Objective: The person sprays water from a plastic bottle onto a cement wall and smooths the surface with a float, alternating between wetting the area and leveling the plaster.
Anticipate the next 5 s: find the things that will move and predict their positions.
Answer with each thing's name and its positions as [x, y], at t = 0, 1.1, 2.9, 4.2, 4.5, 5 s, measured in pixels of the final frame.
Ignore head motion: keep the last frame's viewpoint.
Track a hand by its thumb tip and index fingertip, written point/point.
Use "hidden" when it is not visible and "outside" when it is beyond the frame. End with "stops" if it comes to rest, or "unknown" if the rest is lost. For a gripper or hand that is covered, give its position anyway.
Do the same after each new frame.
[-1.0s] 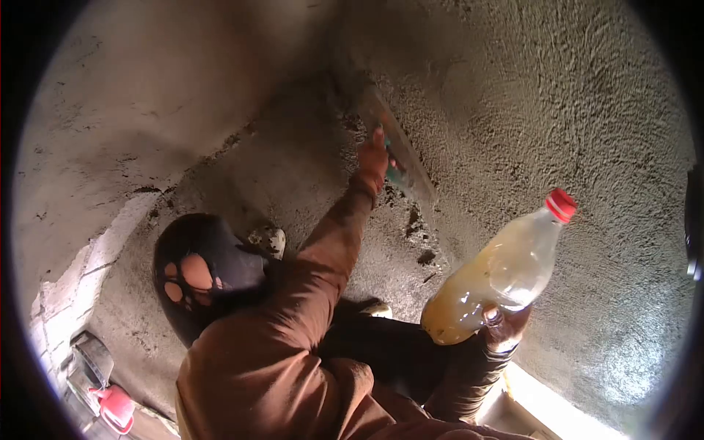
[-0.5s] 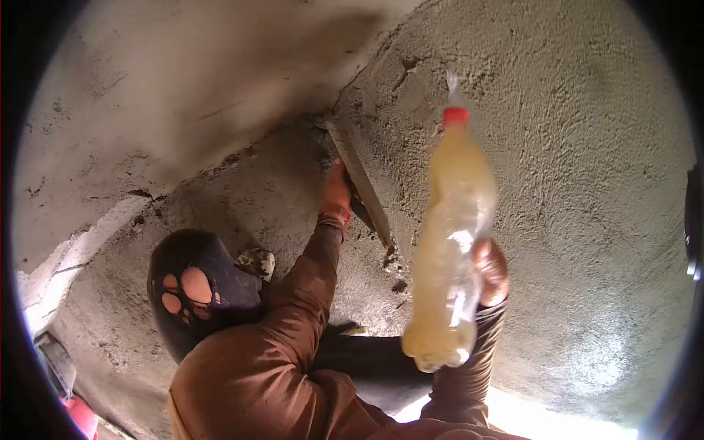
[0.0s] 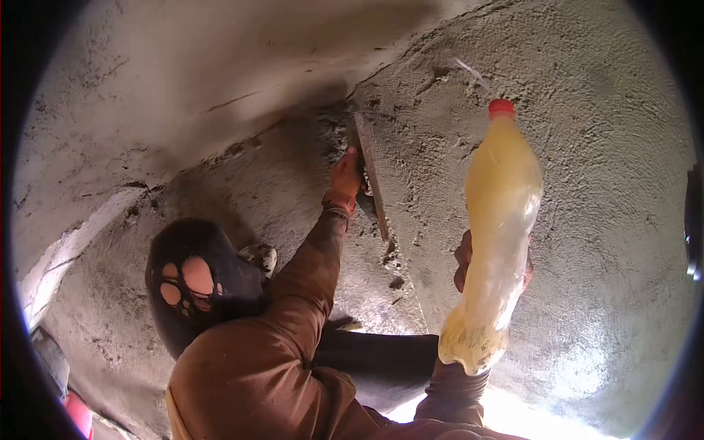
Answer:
plastic bottle with red cap: [495, 236] [482, 281] hidden [518, 312] [517, 308] [507, 319]
rectangular plastering float: [367, 176] [395, 115] hidden [449, 142] [587, 148] [506, 163]
left hand: [351, 147]/[365, 159] [401, 124]/[387, 116] unknown
right hand: [518, 249]/[484, 239] [483, 307]/[492, 277] unknown

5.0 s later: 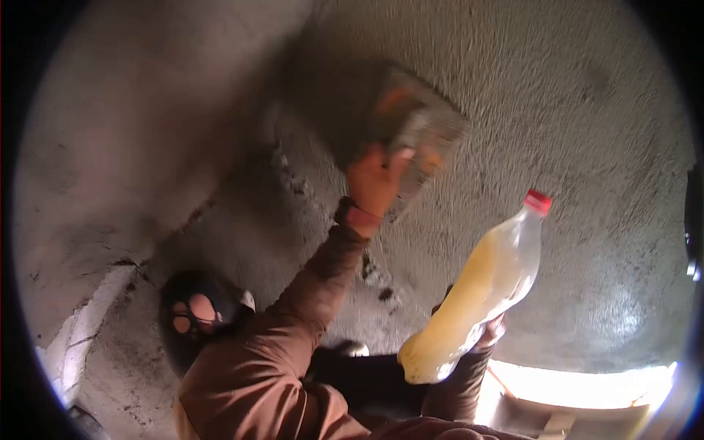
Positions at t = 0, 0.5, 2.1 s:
plastic bottle with red cap: [480, 293] [471, 278] hidden
rectangular plastering float: [405, 134] [379, 26] hidden
left hand: [407, 151]/[393, 148] outside unknown
right hand: [494, 319]/[482, 282] [480, 300]/[462, 276] unknown

